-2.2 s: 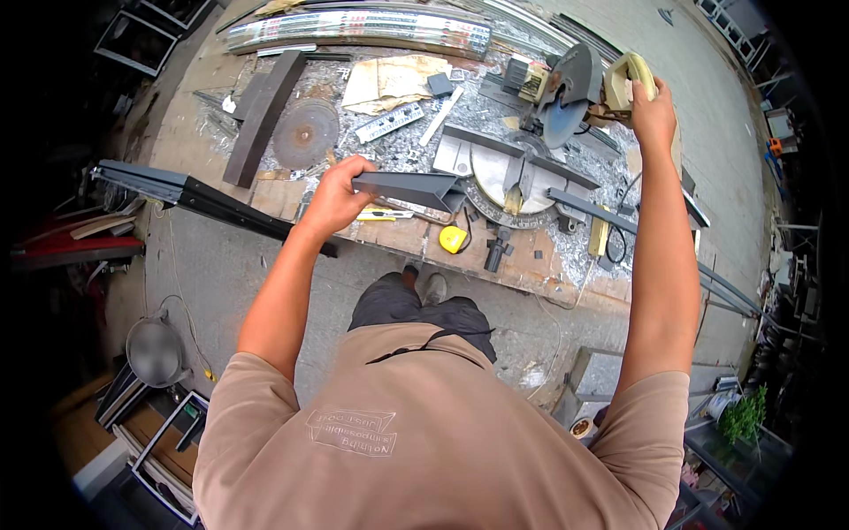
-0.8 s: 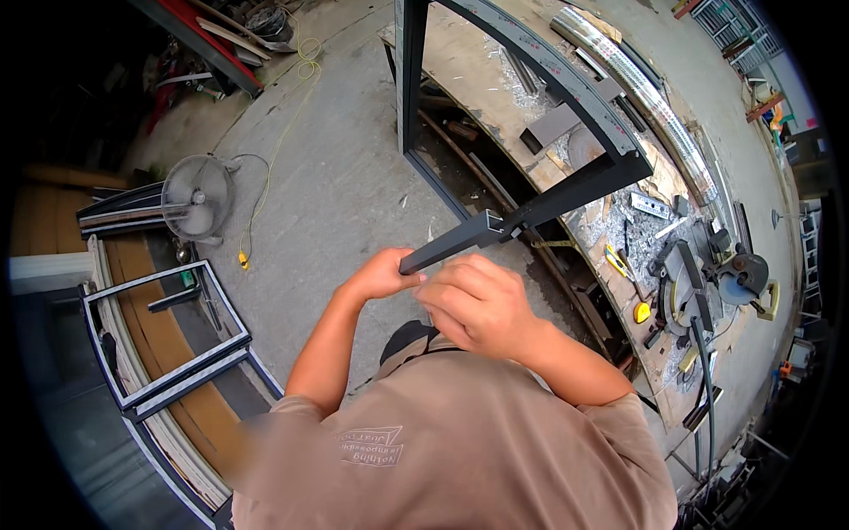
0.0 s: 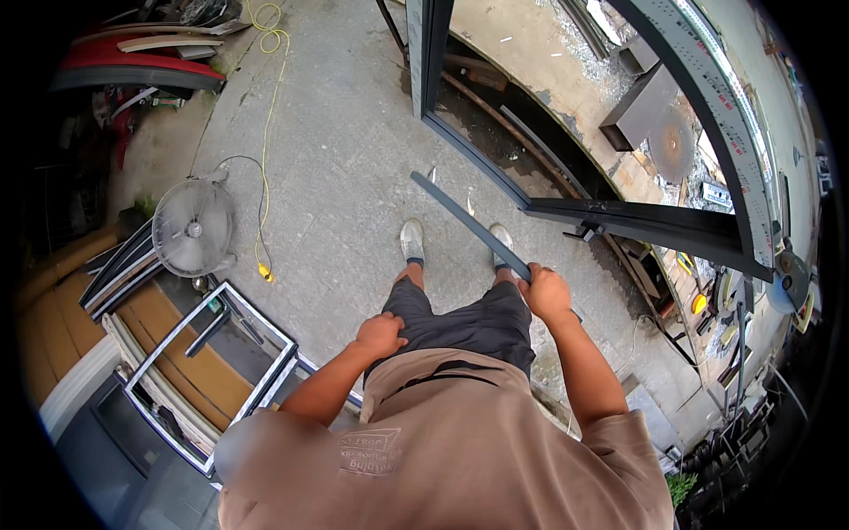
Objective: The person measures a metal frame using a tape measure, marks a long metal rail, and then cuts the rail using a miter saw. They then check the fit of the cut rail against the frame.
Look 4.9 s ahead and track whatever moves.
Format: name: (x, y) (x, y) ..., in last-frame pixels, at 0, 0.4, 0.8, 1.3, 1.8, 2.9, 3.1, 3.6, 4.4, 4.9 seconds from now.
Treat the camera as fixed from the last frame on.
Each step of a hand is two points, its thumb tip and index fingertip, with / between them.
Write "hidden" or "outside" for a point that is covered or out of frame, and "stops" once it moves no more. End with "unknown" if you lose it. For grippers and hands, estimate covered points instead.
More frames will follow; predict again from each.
short grey metal rail: (488, 238) (474, 199) (480, 173) (473, 161) (478, 164) (479, 164) (479, 163) (478, 163) (470, 158) (470, 158)
left hand: (407, 337)/(402, 324) (385, 351)/(389, 352) (449, 188)/(449, 181) (454, 154)/(461, 143) (451, 147)/(457, 140) (451, 147)/(458, 140) (451, 147)/(461, 140) (454, 148)/(460, 143) (414, 259)/(412, 254) (420, 312)/(422, 309)
right hand: (519, 283)/(531, 274) (494, 239)/(505, 234) (498, 203)/(507, 195) (497, 192)/(504, 183) (497, 186)/(501, 183) (498, 186)/(501, 181) (474, 236)/(472, 231) (496, 271)/(495, 272) (493, 305)/(496, 306) (478, 322)/(486, 309)

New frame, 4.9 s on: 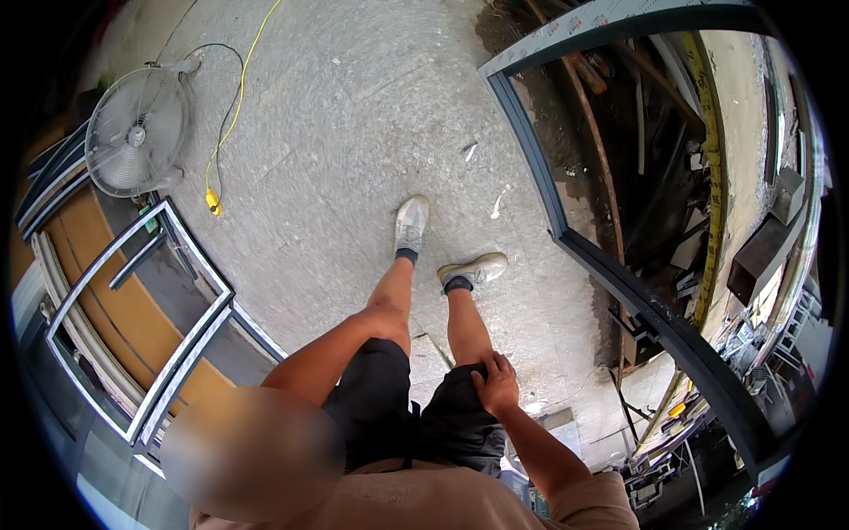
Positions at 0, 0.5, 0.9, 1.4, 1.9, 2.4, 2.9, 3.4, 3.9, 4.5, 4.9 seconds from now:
left hand: (402, 331)/(403, 322) (403, 330)/(393, 319) (410, 322)/(410, 313) (406, 327)/(403, 319) (417, 326)/(415, 323) (418, 322)/(418, 319) (414, 325)/(413, 321) (414, 326)/(406, 309) (396, 322)/(386, 321) (335, 243)/(340, 242) (363, 242)/(363, 237)
right hand: (475, 375)/(487, 359) (466, 354)/(475, 343) (466, 358)/(475, 348) (464, 357)/(471, 350) (466, 355)/(473, 351) (469, 353)/(476, 350) (468, 356)/(474, 352) (468, 355)/(474, 351) (467, 356)/(475, 346) (527, 407)/(529, 397) (510, 424)/(511, 411)

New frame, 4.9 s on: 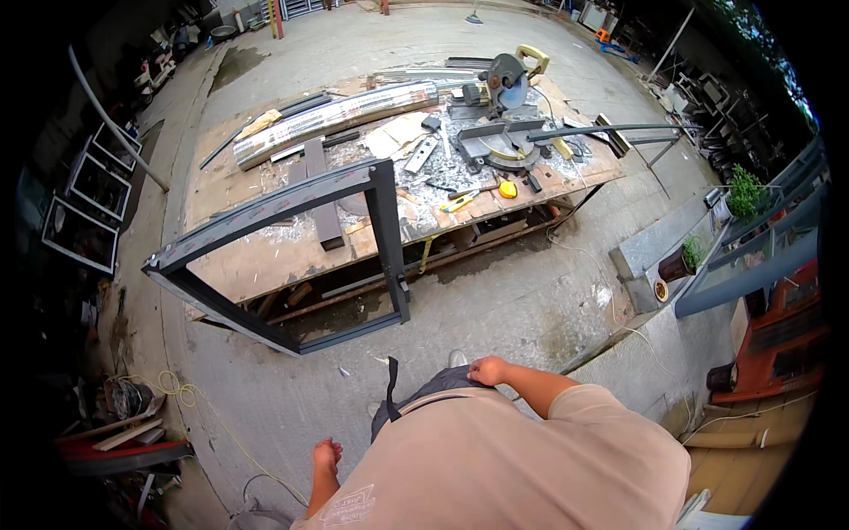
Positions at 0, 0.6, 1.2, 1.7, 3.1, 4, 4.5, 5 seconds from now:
yellow tape measure: (508, 189) (508, 189) (508, 189) (508, 189) (473, 300) (472, 326) (446, 288) (423, 253)
left hand: (329, 438)/(332, 438) (403, 353)/(403, 355) (440, 268)/(439, 271) (436, 342)/(436, 346) (476, 380)/(465, 379) (465, 335)/(453, 342) (451, 515)/(452, 521) (406, 318)/(414, 305)
right hand: (468, 378)/(471, 373) (552, 324)/(554, 328) (553, 302)/(554, 308) (515, 209)/(515, 193) (468, 279)/(463, 298) (460, 326)/(456, 338) (449, 213)/(453, 217) (422, 263)/(422, 255)

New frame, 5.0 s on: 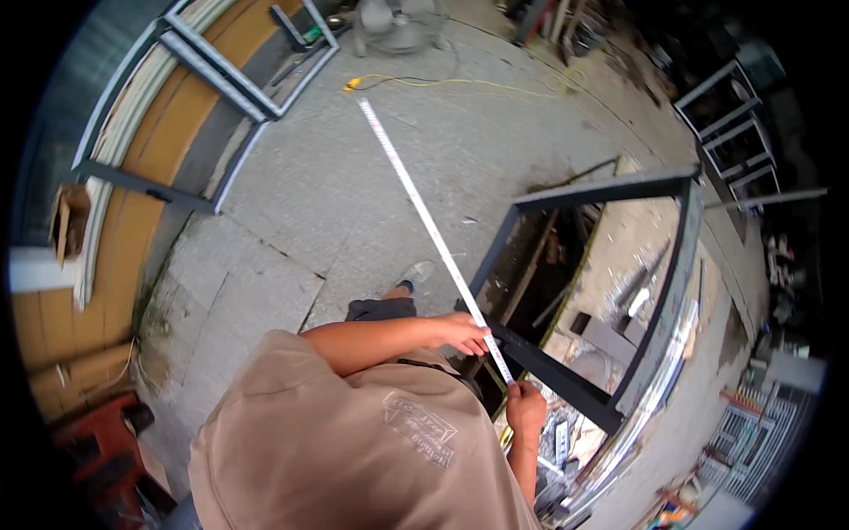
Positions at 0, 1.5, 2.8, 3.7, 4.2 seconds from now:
yellow tape measure: (523, 394) (705, 450) stops
left hand: (489, 331)/(489, 344) (573, 361)/(571, 364) stops
right hand: (514, 384)/(516, 388) (700, 439)/(709, 443) (700, 443)/(705, 448) (705, 442)/(712, 437) (707, 440)/(714, 437)

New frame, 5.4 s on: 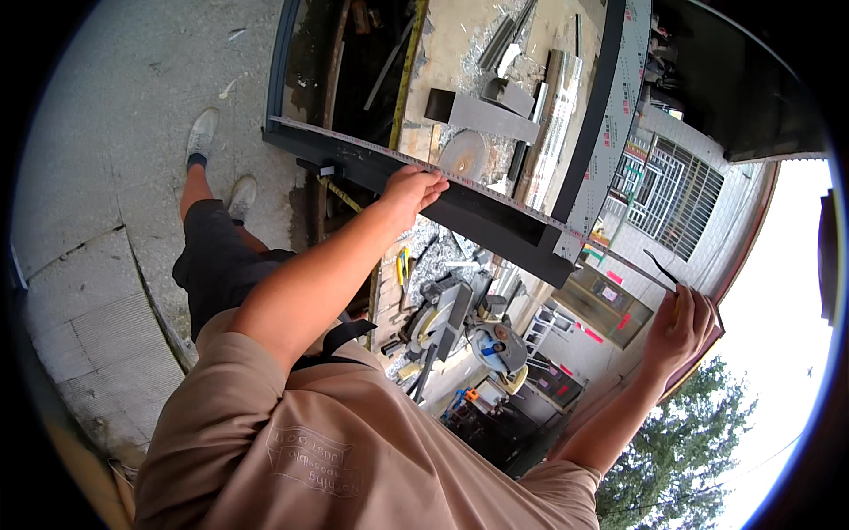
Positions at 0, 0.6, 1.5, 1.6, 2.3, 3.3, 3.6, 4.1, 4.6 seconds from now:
yellow tape measure: (678, 310) (768, 179) (751, 35) (752, 33) hidden (755, 86) (672, 252) (378, 391) (200, 378)
left hand: (439, 174)/(437, 173) (481, 12)/(487, 17) outside outside outside outside outside (333, 230)/(328, 236) (298, 196)/(295, 186)
right hand: (676, 294)/(685, 286) (766, 166)/(771, 160) (742, 26)/(743, 24) (743, 25)/(744, 22) unknown

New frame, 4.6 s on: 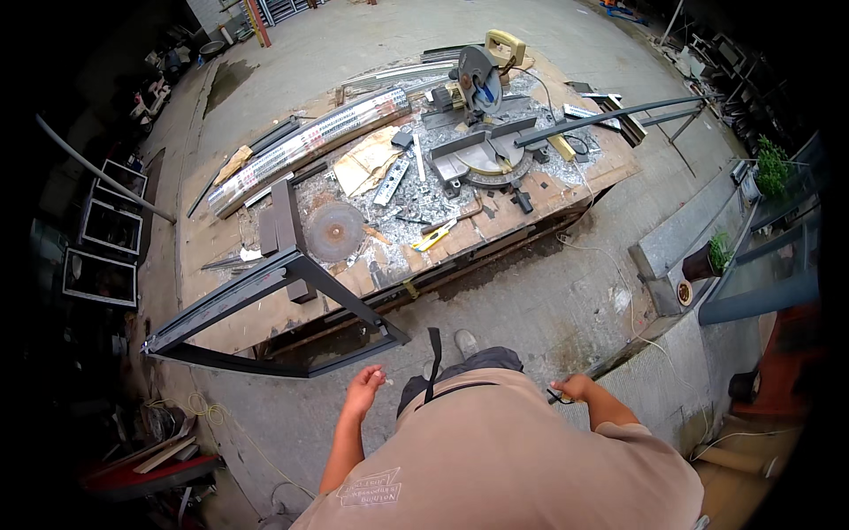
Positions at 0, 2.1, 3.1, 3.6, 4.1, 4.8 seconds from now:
yellow tape measure: (562, 392) hidden (582, 170) (573, 150) (550, 162) (547, 165)
long grey metal rail: (610, 114) (610, 114) (610, 114) (582, 119) (546, 109) (527, 123)
right hand: (551, 386)/(565, 388) (578, 301)/(579, 308) (571, 154)/(571, 161) (566, 135)/(568, 141) (543, 144)/(543, 151) (537, 145)/(538, 154)

